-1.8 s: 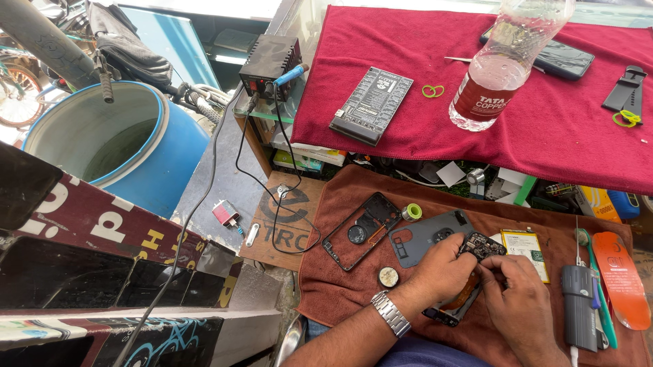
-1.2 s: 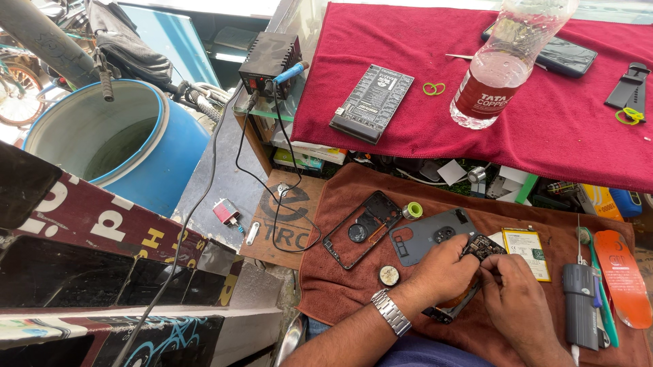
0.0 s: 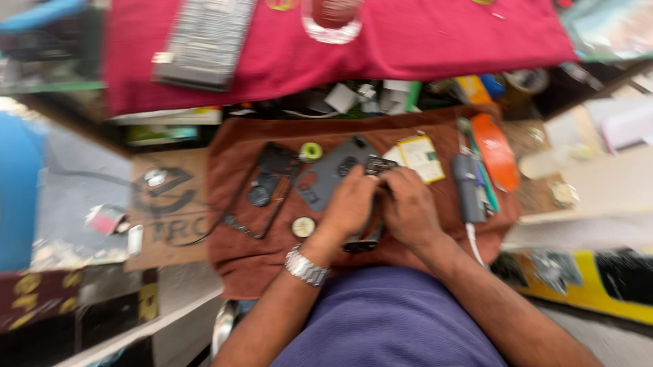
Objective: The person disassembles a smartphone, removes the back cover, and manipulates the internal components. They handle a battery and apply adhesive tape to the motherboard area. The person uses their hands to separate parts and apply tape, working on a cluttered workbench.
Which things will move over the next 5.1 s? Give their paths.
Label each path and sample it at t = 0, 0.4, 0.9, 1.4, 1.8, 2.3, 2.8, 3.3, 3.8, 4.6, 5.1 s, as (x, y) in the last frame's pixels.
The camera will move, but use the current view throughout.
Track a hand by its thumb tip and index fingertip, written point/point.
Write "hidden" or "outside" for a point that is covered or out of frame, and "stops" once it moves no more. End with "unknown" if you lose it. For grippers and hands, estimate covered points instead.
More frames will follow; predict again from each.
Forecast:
opened smartphone body with exposed motherboard: (371, 206) (370, 209) (379, 208) (385, 208) (385, 206) (388, 205) (386, 204) (389, 206) (388, 202) (390, 200) (392, 197)
roll of brown packing tape: (523, 85) (523, 85) (523, 85) (523, 85) (523, 85) (523, 85) (523, 85) (527, 85) (531, 85) (410, 175) (446, 177)
left hand: (369, 183)/(373, 185) (371, 191)/(370, 173) (369, 202)/(372, 158) (373, 205)/(382, 166) (378, 209)/(378, 167) (387, 210)/(379, 167) (384, 211)/(377, 167) (389, 210)/(382, 168) (390, 208)/(388, 168) (428, 207)/(399, 141) (432, 215)/(416, 166)
right hand: (382, 192)/(382, 184) (377, 191)/(382, 182) (510, 73)/(535, 58) (517, 63)/(522, 53) (537, 62)/(538, 55) (555, 55)/(556, 59) (404, 82)/(404, 74) (480, 76)/(493, 58) (552, 71)/(549, 76) (446, 201)/(432, 159) (458, 208)/(465, 141)

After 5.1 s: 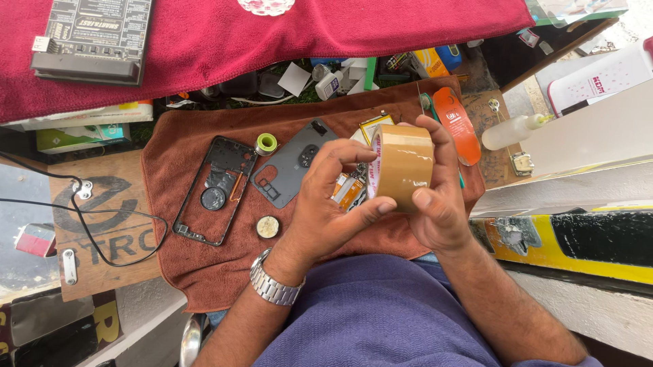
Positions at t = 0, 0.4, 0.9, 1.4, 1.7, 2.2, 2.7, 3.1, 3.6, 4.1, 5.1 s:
roll of brown packing tape: (400, 168) (378, 170) (374, 179) (372, 198) (378, 188) (372, 190) (388, 205) (382, 206) (380, 206) (378, 197) (372, 207)
left hand: (392, 206)/(371, 154) (362, 172)/(373, 176) (362, 178)/(369, 180) (373, 186)/(375, 182) (375, 182)/(380, 182) (357, 173)/(370, 170) (365, 183)/(369, 174) (355, 183)/(360, 183) (350, 183)/(359, 179) (351, 191)/(357, 174) (387, 211)/(373, 168)
right hand: (418, 197)/(421, 121) (366, 222)/(418, 138) (359, 219)/(396, 157) (405, 172)/(381, 150) (406, 177)/(400, 141) (404, 172)/(405, 149) (432, 145)/(400, 155) (417, 162)/(390, 162) (415, 163)/(388, 160) (405, 217)/(396, 165) (409, 199)/(405, 156)

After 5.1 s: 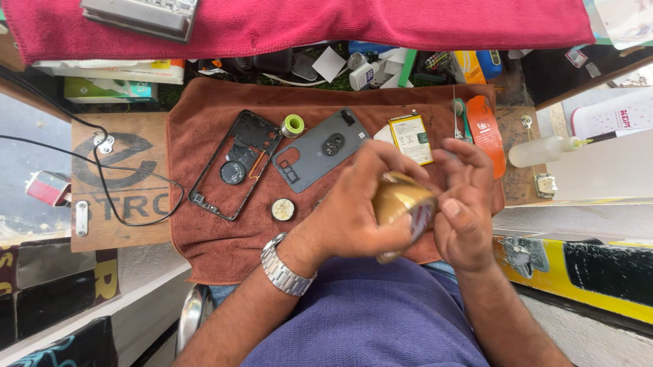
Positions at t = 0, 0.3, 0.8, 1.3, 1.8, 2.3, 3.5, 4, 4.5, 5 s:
roll of brown packing tape: (405, 212) (412, 196) (422, 204) (420, 209) (416, 211) (415, 208) (422, 227) (424, 220) (404, 226) (396, 227)
left hand: (415, 217)/(406, 169) (414, 199)/(412, 173) (409, 216)/(401, 183) (411, 209)/(399, 196) (409, 208)/(388, 202) (407, 202)/(391, 193) (399, 223)/(401, 210) (393, 217)/(387, 208) (302, 52)/(291, 34) (274, 35)/(263, 22)
right hand: (440, 208)/(440, 162) (455, 169)/(421, 159) (485, 180)/(445, 160) (479, 182)/(441, 164) (474, 182)/(436, 166) (470, 179)/(434, 164) (432, 181)/(407, 192) (433, 172)/(406, 182) (425, 177)/(392, 189) (414, 178)/(383, 192)

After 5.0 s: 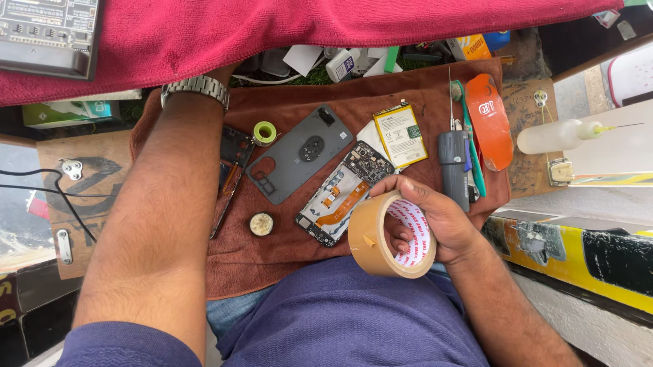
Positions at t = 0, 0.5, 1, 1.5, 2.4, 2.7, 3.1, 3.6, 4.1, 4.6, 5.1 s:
roll of brown packing tape: (392, 236) (387, 230) (415, 190) (426, 243) (432, 256) (434, 251) (419, 238) (406, 230) (394, 232) (397, 228) (438, 189)
left hand: (248, 23)/(234, 9) (247, 28)/(234, 17) (304, 80)/(291, 70) (374, 214)/(374, 203) (368, 200)/(380, 187) (369, 191)/(383, 181) (377, 184)/(374, 186) (366, 178)/(360, 184) (359, 173)/(354, 178) (363, 175)/(359, 177) (364, 194)/(358, 192)
right hand: (409, 180)/(376, 196) (405, 180)/(376, 193) (454, 207)/(454, 157) (448, 258)/(491, 196) (460, 267)/(493, 199) (453, 263)/(491, 201) (431, 250)/(467, 175) (400, 231)/(414, 189) (389, 230)/(407, 190) (392, 224)/(416, 186) (408, 190)/(454, 161)

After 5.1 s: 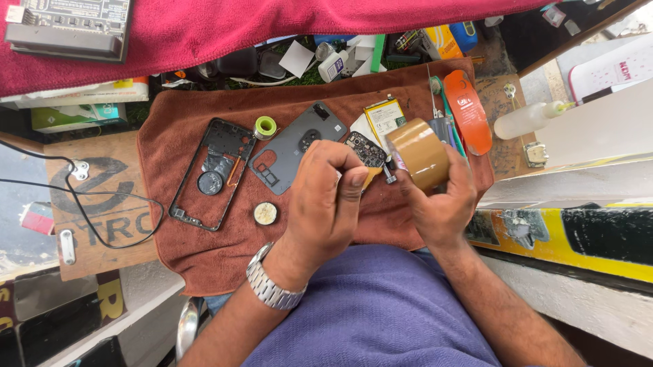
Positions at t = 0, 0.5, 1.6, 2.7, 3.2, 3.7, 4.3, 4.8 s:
opened smartphone body with exposed motherboard: (353, 171) (353, 171) (353, 171) (342, 184) (335, 185) stops
roll of brown packing tape: (418, 155) (491, 52) (469, 52) stops
small piece of brown tape: (369, 176) (331, 149) (356, 165) (374, 170) (364, 180) (361, 185) (359, 187) (359, 190)
left hand: (355, 163)/(350, 163) (314, 137)/(331, 144) (354, 156)/(331, 171) (340, 219)/(349, 156) (336, 220)/(347, 164) (335, 220)/(347, 168) (349, 195)/(339, 163) (356, 194)/(340, 166)
right hand: (394, 172)/(433, 143) (496, 49)/(513, 38) (371, 171)/(363, 156) (379, 172)/(381, 165) (371, 184)/(368, 179) (382, 186)/(368, 186) (375, 185)/(364, 187) (375, 185)/(364, 186)

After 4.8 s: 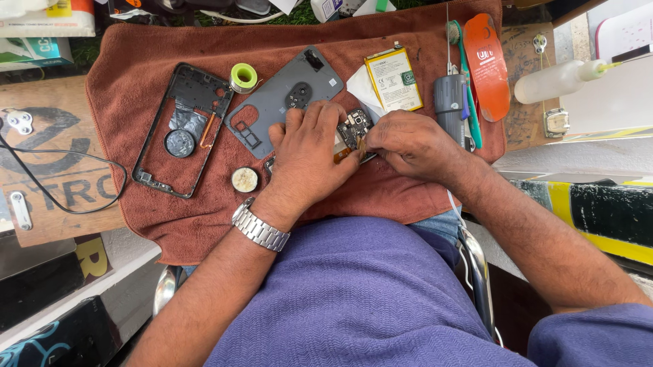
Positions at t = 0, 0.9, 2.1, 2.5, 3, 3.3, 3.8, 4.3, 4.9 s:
opened smartphone body with exposed motherboard: (332, 148) (338, 138) (318, 145) (318, 140) (325, 145) (321, 147) (321, 145) (327, 143) (333, 141)
small piece of brown tape: (361, 149) (370, 133) (349, 143) hidden hidden hidden (354, 142) stops
left hand: (358, 154)/(341, 119) (367, 142)/(354, 101) (348, 148)/(330, 110) (339, 138)/(327, 104) (345, 132)/(337, 106) (350, 125)/(335, 105) (343, 122)/(334, 106) (339, 121)/(337, 107) (348, 173)/(358, 134)
right hand: (381, 145)/(368, 145) (398, 156)/(371, 147) (371, 160)/(362, 145) (355, 173)/(349, 136) (354, 178)/(357, 137) (346, 176)/(352, 133) (354, 181)/(357, 143) (343, 178)/(349, 134) (304, 7)/outside

